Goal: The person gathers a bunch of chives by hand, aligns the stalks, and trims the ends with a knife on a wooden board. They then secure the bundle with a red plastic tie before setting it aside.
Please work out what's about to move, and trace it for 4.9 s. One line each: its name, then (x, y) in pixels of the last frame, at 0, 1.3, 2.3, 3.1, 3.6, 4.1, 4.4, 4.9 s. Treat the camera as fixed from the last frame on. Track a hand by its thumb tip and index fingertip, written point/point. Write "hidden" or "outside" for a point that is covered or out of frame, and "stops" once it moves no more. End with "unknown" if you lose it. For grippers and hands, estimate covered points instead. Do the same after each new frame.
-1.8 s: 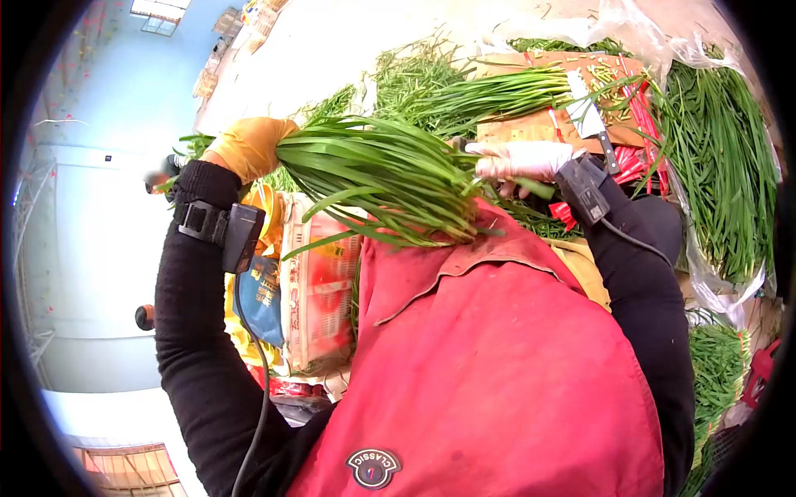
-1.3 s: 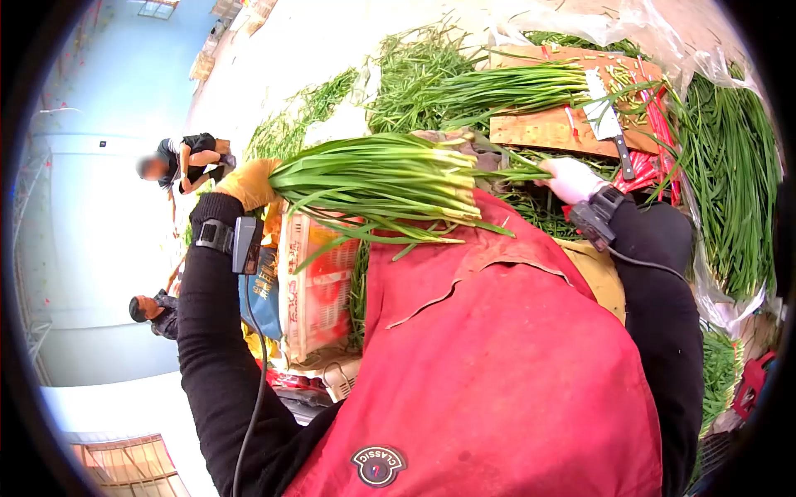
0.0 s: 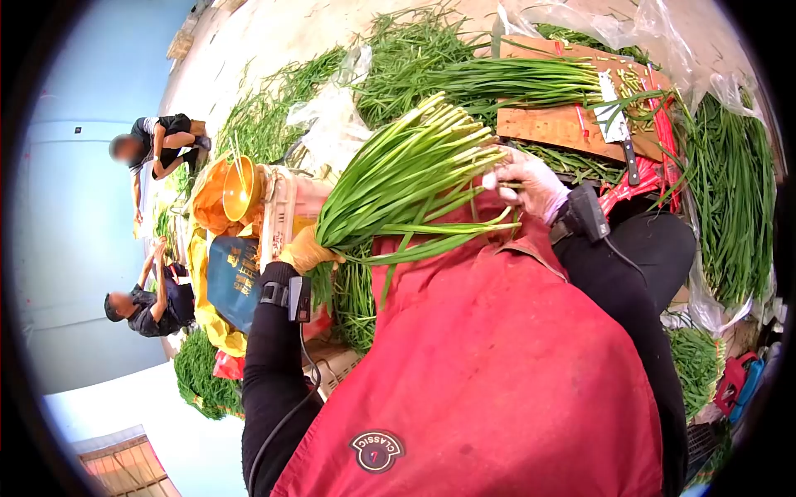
bunch of green chives: (398, 180) (395, 178) (383, 200) (378, 209) (368, 219) (363, 232) stops
gray-brown cloth rag: (472, 141) (472, 141) (472, 141) (445, 143) (475, 159) (478, 166) (494, 184) (478, 166)
left hand: (343, 256)/(347, 238) (344, 243)/(345, 233) (328, 258)/(330, 237) (322, 270)/(320, 250) (301, 285)/(301, 266) (308, 285)/(309, 268) (300, 288)/(301, 273) (300, 284)/(299, 273)
right hand: (498, 173)/(481, 154) (488, 160)/(476, 140) (504, 149)/(500, 151) (469, 151)/(467, 147) (446, 137)/(444, 137) (447, 196)/(424, 186) (509, 170)/(502, 168) (437, 214)/(413, 196)

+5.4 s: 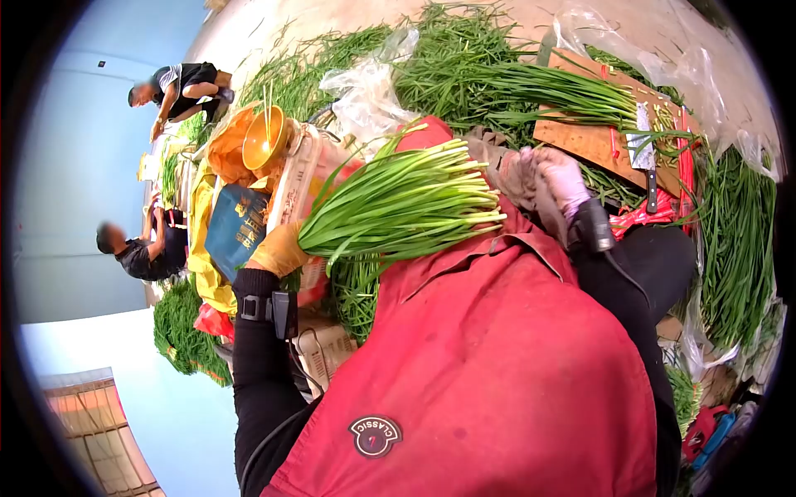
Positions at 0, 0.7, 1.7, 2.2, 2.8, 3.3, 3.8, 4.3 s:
bunch of green chives: (396, 205) (401, 199) (412, 198) (402, 201) (403, 206) (406, 202) (405, 204) (405, 195)
gray-brown cloth rag: (516, 180) (517, 169) (527, 188) (521, 169) (513, 158) (514, 185) (518, 185) (521, 194)
left hand: (318, 249)/(320, 233) (316, 244)/(324, 219) (327, 257)/(333, 237) (343, 287)/(345, 272) (326, 247)/(331, 230) (316, 245)/(322, 228) (318, 247)/(323, 230) (312, 225)/(312, 209)
right hand: (534, 170)/(524, 157) (505, 204)/(497, 195) (543, 183)/(537, 174) (481, 213)/(467, 214) (467, 151)/(449, 139) (523, 174)/(515, 171) (520, 216)/(517, 211) (521, 186)/(505, 166)

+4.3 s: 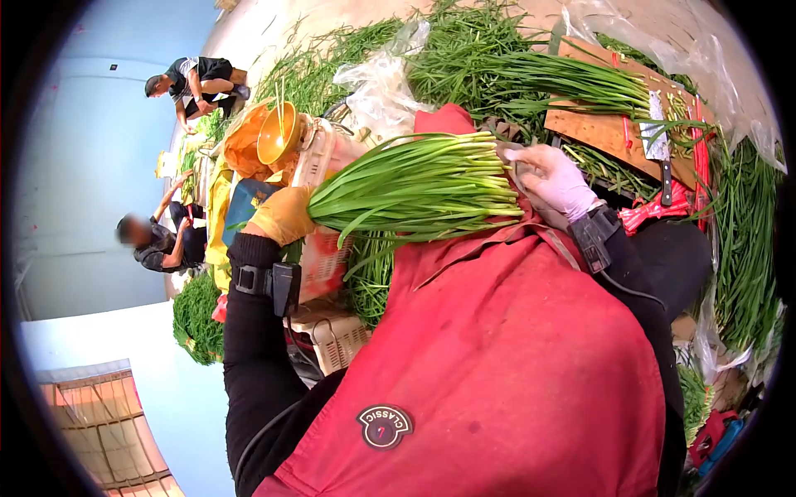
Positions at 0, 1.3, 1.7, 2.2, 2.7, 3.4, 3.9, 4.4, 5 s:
bunch of green chives: (413, 186) (422, 179) (428, 177) (433, 174) (434, 172) (429, 134) (438, 135) (464, 188) (458, 186)
gray-brown cloth rag: (529, 184) (539, 180) (595, 200) (610, 206) (568, 184) (563, 192) (573, 202) stops
left hand: (321, 216)/(321, 201) (322, 198)/(319, 181) (331, 187)/(332, 167) (329, 180)/(325, 165) (332, 174)/(329, 158) (322, 107)/(327, 99) (324, 152)/(395, 105) (375, 259)/(415, 231) (375, 252)/(411, 228)
right hand: (528, 176)/(512, 156) (556, 194)/(554, 190) (490, 180)/(483, 164) (512, 183)/(505, 170) (542, 194)/(538, 188) (576, 207)/(574, 194) (575, 191)/(572, 180) (593, 156)/(585, 149) (506, 157)/(515, 166)

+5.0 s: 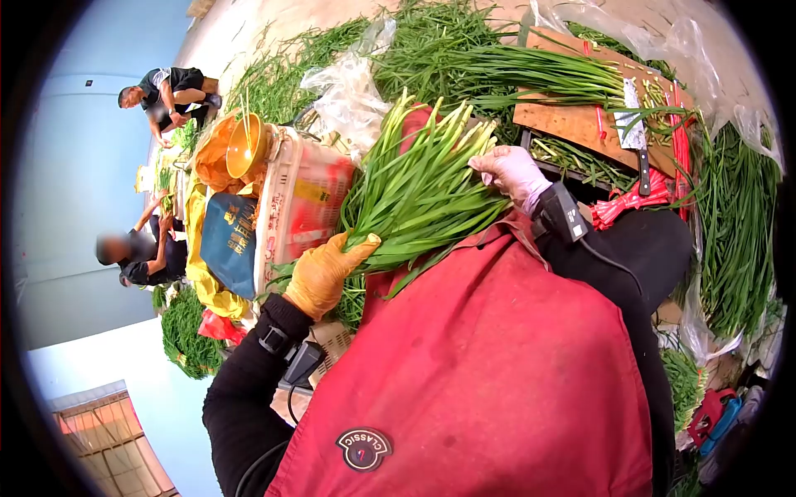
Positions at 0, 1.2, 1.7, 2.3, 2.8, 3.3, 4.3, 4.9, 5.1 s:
left hand: (342, 265)/(375, 239) (343, 256)/(376, 235) (332, 256)/(367, 229) (334, 251)/(364, 229) (337, 247)/(367, 227) (331, 250)/(363, 229) stops
right hand: (469, 159)/(479, 168) (531, 131)/(527, 128) (463, 156)/(462, 151) (534, 147)/(530, 137) (507, 146)/(504, 149) (506, 170)/(490, 147) (470, 182)/(462, 167) (561, 165)/(563, 164) (577, 193)/(571, 186)

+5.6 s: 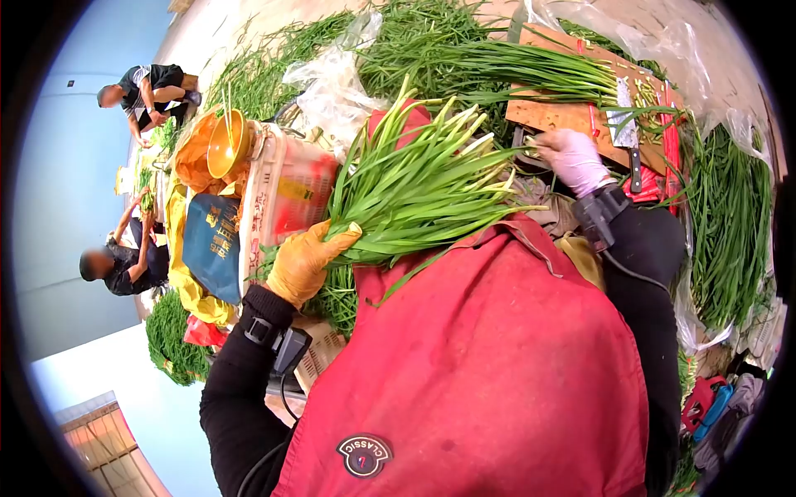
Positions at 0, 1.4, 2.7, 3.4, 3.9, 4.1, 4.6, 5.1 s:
bunch of green chives: (417, 189) (409, 197) (402, 202) (408, 200) (406, 202) (407, 201) (411, 202) (414, 199)
gray-brown cloth rag: (542, 205) (505, 172) (515, 177) (497, 157) (495, 144) stops
left hand: (322, 253)/(358, 231) (326, 271)/(341, 244) (299, 268)/(336, 241) (302, 266)/(337, 241) (308, 266)/(343, 242) (312, 267)/(345, 242) stops
right hand: (542, 150)/(539, 143) (522, 198)/(523, 188) (510, 173)/(508, 172) (500, 202)/(501, 190) (469, 178)/(463, 171) (466, 171)/(464, 171) (499, 193)/(496, 181) (526, 177)/(528, 179)

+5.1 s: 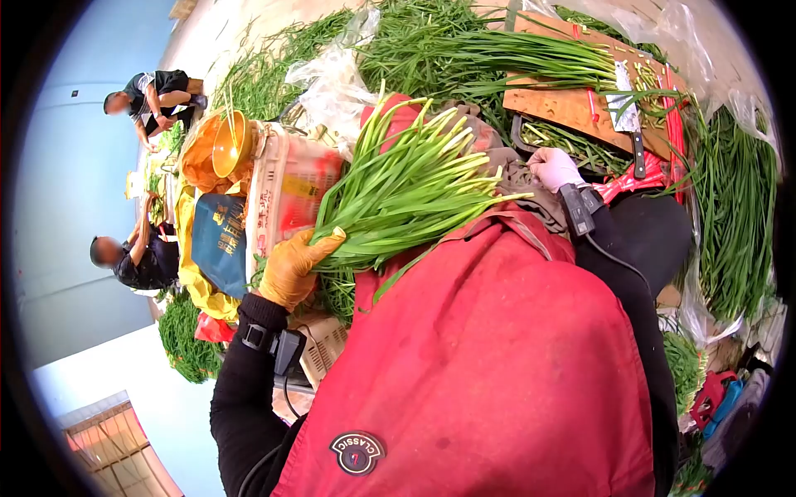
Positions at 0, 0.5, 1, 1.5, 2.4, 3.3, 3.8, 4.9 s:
right hand: (525, 165)/(527, 166) (489, 171)/(484, 160) (517, 159)/(513, 158) (488, 178)/(487, 172) (535, 163)/(536, 164) (519, 155)/(515, 151) (563, 184)/(549, 168) (409, 98)/(411, 101)

